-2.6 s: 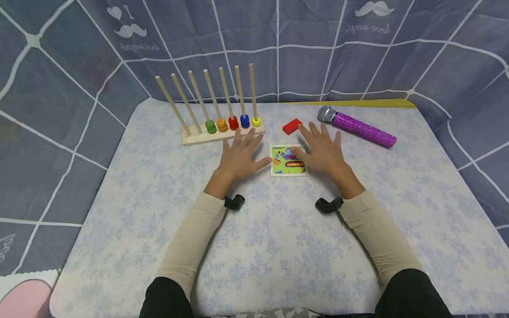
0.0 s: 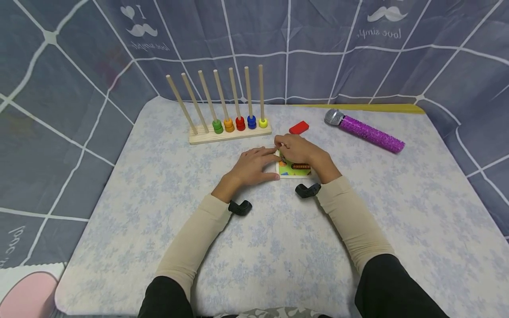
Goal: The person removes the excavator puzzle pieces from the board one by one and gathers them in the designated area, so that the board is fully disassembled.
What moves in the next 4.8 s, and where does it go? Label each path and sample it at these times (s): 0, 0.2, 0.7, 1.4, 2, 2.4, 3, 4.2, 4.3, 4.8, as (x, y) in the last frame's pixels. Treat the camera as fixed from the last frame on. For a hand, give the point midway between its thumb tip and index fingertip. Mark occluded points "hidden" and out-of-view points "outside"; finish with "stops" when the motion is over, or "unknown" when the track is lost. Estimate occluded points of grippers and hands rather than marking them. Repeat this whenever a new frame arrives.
green corner puzzle piece with dark marking: hidden hidden (285, 151) (284, 152) (284, 151) (284, 150) (287, 149) (297, 147) (305, 147) (338, 146)
right hand: (277, 148) (278, 148) (280, 154) (277, 155) (276, 151) (277, 152) (278, 151) (293, 148) (299, 149) (332, 148)

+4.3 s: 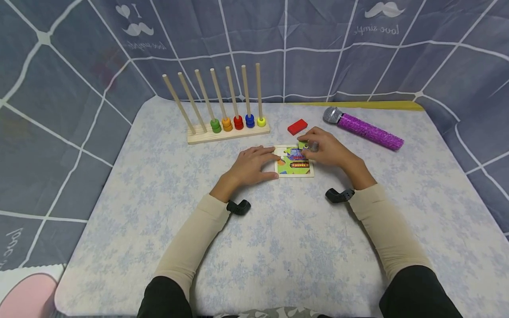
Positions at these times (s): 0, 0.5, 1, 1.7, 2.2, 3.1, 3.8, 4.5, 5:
green corner puzzle piece with dark marking: (304, 146) (336, 145) (338, 149) stops
right hand: (298, 147) (331, 146) (334, 150) (334, 152) (321, 147) (284, 151) stops

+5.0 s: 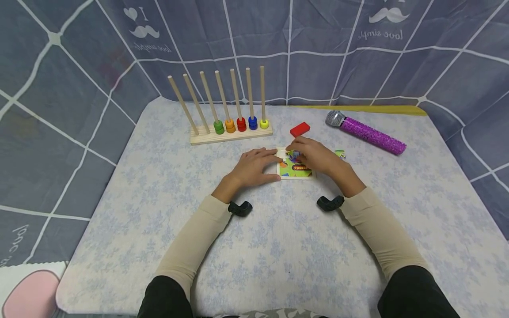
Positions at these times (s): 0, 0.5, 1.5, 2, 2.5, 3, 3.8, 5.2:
green and blue edge puzzle piece: (293, 154) (295, 152) (325, 148) (355, 155) stops
right hand: (290, 154) (292, 153) (329, 148) (358, 155) (359, 154) (358, 154) (299, 156) (299, 154)

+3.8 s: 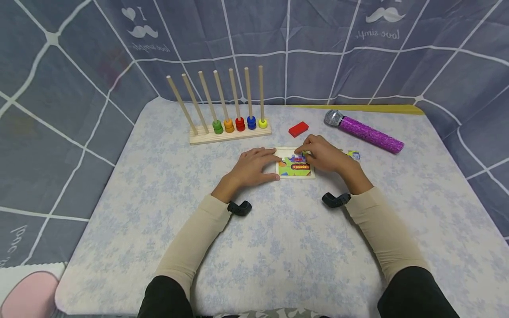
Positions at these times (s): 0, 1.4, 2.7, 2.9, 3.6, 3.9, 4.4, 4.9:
green corner puzzle piece with blue tab: (305, 154) (306, 152) (326, 149) (361, 150) (372, 156) stops
right hand: (298, 155) (297, 153) (325, 148) (358, 149) (371, 157) (370, 156) (320, 157) (281, 162)

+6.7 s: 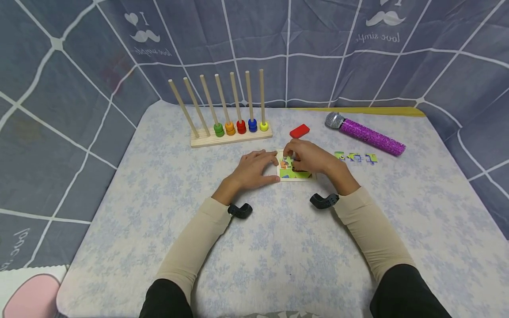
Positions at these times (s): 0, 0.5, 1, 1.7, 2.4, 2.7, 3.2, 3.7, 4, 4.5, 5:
green and orange edge puzzle piece: (286, 162) (322, 157) (344, 168) stops
right hand: (286, 161) (327, 159) (348, 170) (346, 170) (346, 169) (346, 169) (346, 165) (303, 166) (290, 162) (292, 162) (294, 159)

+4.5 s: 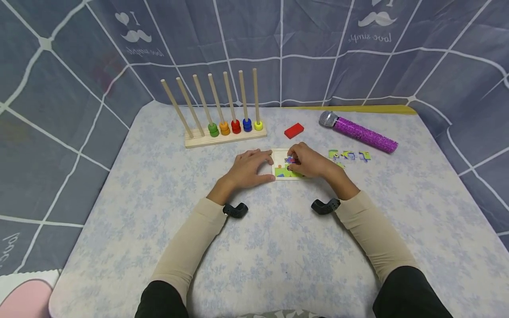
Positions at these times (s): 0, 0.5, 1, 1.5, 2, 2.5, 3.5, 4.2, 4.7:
blue and red puzzle piece: (290, 162) (290, 162) (291, 162) (292, 161) (311, 154) (353, 167) (352, 167) (352, 166) hidden
right hand: (286, 162) (289, 158) (289, 158) (290, 158) (313, 152) (357, 166) (355, 166) (354, 163) (309, 156)

